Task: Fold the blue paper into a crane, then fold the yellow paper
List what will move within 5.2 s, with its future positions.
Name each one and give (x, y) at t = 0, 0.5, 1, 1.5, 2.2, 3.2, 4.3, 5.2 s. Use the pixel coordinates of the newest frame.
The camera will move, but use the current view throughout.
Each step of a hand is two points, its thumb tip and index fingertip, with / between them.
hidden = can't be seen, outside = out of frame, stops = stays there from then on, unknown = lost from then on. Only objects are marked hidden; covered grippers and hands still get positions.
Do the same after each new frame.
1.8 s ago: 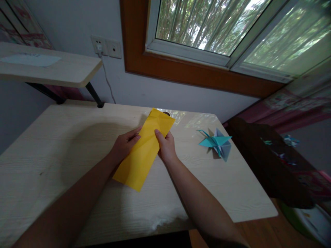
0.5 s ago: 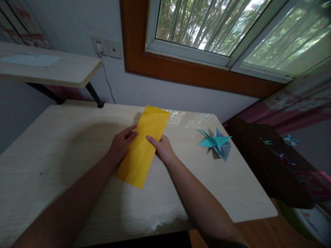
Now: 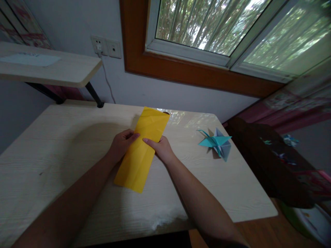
yellow paper sheet: (142, 147) (142, 148) (141, 145) (140, 149) (141, 151) (131, 135) (124, 125) (103, 117)
left hand: (140, 135)/(137, 138) (139, 133)/(138, 139) (137, 131)/(135, 137) (142, 139)/(141, 139) (143, 140)/(142, 142) (128, 126)/(128, 128) (133, 129)/(131, 124) (114, 121)/(109, 117)
right hand: (145, 140)/(143, 135) (144, 141)/(143, 135) (149, 136)/(146, 133) (145, 140)/(143, 137) (144, 141)/(143, 138) (143, 141)/(145, 144) (145, 139)/(146, 141) (151, 133)/(151, 136)

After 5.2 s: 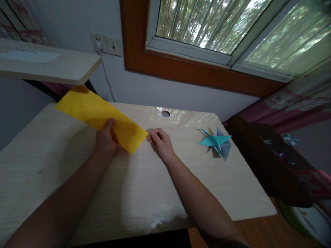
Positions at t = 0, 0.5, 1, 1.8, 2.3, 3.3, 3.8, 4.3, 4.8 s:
yellow paper sheet: (102, 116) (122, 121) (131, 114) (129, 112) (122, 109) (115, 107) (129, 114) (146, 134) (147, 140)
left hand: (113, 120)/(109, 115) (128, 124)/(129, 121) (138, 132)/(138, 130) (128, 124)/(128, 124) (122, 122)/(122, 124) (117, 120)/(117, 124) (124, 123)/(125, 124) (138, 136)/(139, 138) (140, 142)/(140, 144)
right hand: (151, 132)/(151, 135) (143, 140)/(145, 143) (148, 135)/(150, 138) (148, 134)/(149, 139) (145, 137)/(146, 137) (146, 137)/(146, 137) (151, 132)/(149, 134) (155, 129)/(151, 127) (161, 127)/(155, 127)

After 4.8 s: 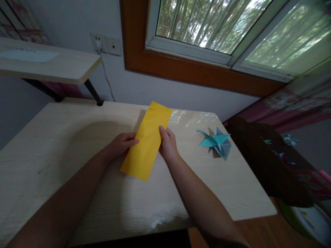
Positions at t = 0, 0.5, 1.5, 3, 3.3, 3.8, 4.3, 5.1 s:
yellow paper sheet: (147, 140) (148, 144) (156, 137) (153, 125) (152, 126) (143, 129) (142, 136) (139, 141)
left hand: (140, 142)/(140, 144) (140, 145)/(141, 147) (127, 124)/(133, 126) (123, 128)/(122, 115) (121, 126)/(125, 127) (112, 127)/(116, 127) (113, 128)/(119, 125) (107, 124)/(116, 124)
right hand: (161, 127)/(155, 127) (155, 132)/(154, 128) (182, 127)/(182, 124) (189, 128)/(184, 128) (183, 127)/(184, 124) (178, 130)/(184, 124) (146, 140)/(142, 136) (142, 145)/(144, 133)

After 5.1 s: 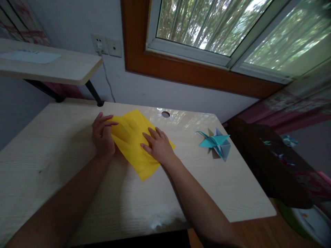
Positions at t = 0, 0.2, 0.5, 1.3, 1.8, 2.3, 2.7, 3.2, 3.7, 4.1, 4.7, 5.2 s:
yellow paper sheet: (140, 142) (142, 140) (142, 136) (141, 137) (144, 141) (142, 150) (143, 151) (143, 151) (142, 151) (142, 151) (142, 144) (141, 142)
left hand: (108, 124)/(117, 125) (116, 126)/(123, 126) (141, 145)/(151, 145) (147, 149)/(147, 136) (145, 154)/(146, 140) (128, 168)/(137, 155) (147, 160)/(152, 149) (147, 135)/(147, 126) (124, 126)/(124, 117) (125, 131)/(132, 121) (143, 158)/(146, 144) (139, 152)/(144, 143)
right hand: (142, 145)/(144, 134) (144, 143)/(146, 132) (149, 140)/(152, 130) (151, 139)/(154, 129) (152, 150)/(155, 137) (162, 170)/(155, 160) (163, 171)/(154, 162) (163, 171)/(155, 161) (163, 171)/(155, 161) (162, 171)/(156, 161) (171, 162)/(162, 155) (157, 162)/(153, 159)

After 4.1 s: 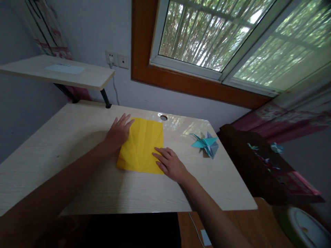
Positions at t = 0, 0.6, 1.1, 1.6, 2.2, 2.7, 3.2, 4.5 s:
yellow paper sheet: (142, 145) (142, 141) (141, 139) (141, 136) (141, 136) (141, 136) (141, 136) (138, 133)
left hand: (129, 128)/(135, 121) (142, 152)/(146, 141) (140, 146)/(144, 140) (137, 144)/(140, 141) (138, 153)/(141, 143) (139, 158)/(143, 142) (139, 155)/(141, 140) (138, 150)/(140, 138)
right hand: (158, 163)/(153, 154) (166, 156)/(158, 149) (154, 155)/(151, 153) (142, 150)/(148, 148) (144, 146)/(148, 145) (145, 144)/(149, 145) (147, 142)/(149, 140) (159, 136)/(161, 136)

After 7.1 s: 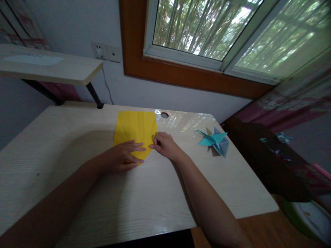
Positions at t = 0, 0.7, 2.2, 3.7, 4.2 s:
left hand: (136, 166)/(144, 165) (135, 165)/(143, 165) (136, 164)/(143, 163) (138, 159)/(141, 139) (137, 160)/(141, 141)
right hand: (151, 145)/(156, 145) (152, 141)/(155, 140) (153, 143)/(156, 141) (144, 150)/(144, 141) (144, 150)/(145, 141)

